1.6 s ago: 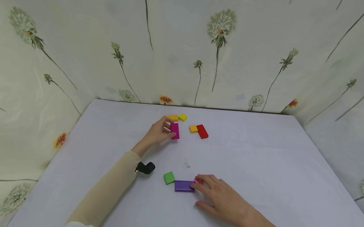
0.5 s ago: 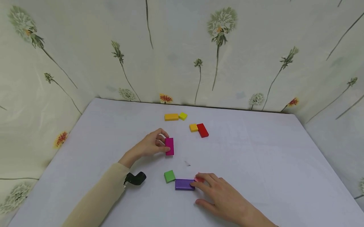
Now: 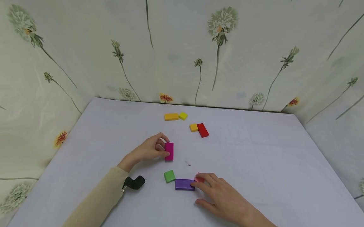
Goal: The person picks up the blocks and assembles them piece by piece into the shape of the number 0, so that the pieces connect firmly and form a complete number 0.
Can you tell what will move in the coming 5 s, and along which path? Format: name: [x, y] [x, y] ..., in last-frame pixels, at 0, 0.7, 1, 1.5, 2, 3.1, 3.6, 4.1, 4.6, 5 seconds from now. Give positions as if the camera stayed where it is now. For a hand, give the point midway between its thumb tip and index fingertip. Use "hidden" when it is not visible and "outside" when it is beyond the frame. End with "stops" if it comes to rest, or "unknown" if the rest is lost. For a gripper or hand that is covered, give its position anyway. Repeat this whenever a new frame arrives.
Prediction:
magenta rectangular block: [169, 151] [169, 153] [170, 156] [170, 159] stops
left hand: [177, 148] [177, 150] [177, 152] [177, 155] [177, 156] [178, 169] [179, 180] stops
right hand: [200, 190] [200, 190] [200, 190] [200, 190] [200, 191] [200, 190] [199, 190] [200, 188] [209, 166] [218, 147]

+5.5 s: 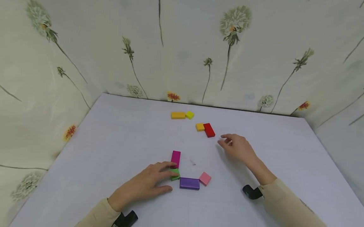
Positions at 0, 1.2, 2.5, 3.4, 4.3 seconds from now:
red rectangular block: [209, 130] [209, 130] [210, 131] [213, 134] [214, 137]
right hand: [226, 139] [213, 125] [213, 127] [217, 128] [219, 130]

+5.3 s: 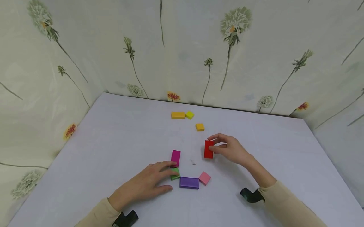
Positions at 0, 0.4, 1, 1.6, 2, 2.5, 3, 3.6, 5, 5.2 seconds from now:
red rectangular block: [209, 149] [208, 155] [207, 159] [207, 160] [207, 162] stops
right hand: [215, 143] [214, 148] [214, 153] [212, 155] [212, 156] [212, 158] [214, 161] [204, 184] [204, 188] [205, 188]

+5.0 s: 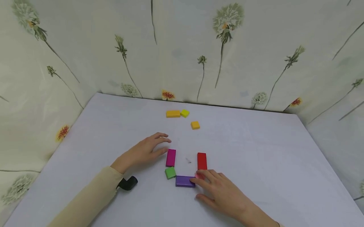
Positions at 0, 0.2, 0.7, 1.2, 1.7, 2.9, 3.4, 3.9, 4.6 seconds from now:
small yellow square block: [185, 113] [185, 113] [185, 113] [185, 113] [185, 113] [184, 117] [182, 119] [180, 120] [178, 121]
left hand: [177, 146] [179, 140] [186, 132] [190, 126] [191, 120] [192, 120] [190, 119] [190, 120] [187, 121]

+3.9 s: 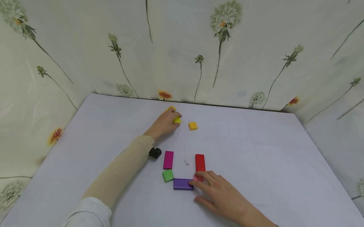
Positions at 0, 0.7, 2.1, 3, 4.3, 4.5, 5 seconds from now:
small yellow square block: [177, 120] [175, 121] [172, 136] [171, 143] [174, 147] stops
left hand: [187, 120] [185, 121] [181, 134] [180, 140] [182, 143] [180, 142] [181, 165]

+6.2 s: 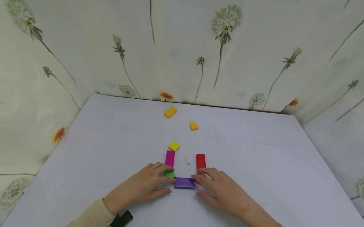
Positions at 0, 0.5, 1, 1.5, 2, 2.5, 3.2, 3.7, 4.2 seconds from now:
small orange square block: [194, 126] [194, 126] [194, 126] [193, 126] [192, 125] [193, 126] [201, 131] [204, 135] [203, 139]
right hand: [201, 182] [216, 143] [212, 129] [203, 125] [200, 126] [201, 124] [209, 129] [211, 133] [211, 137]

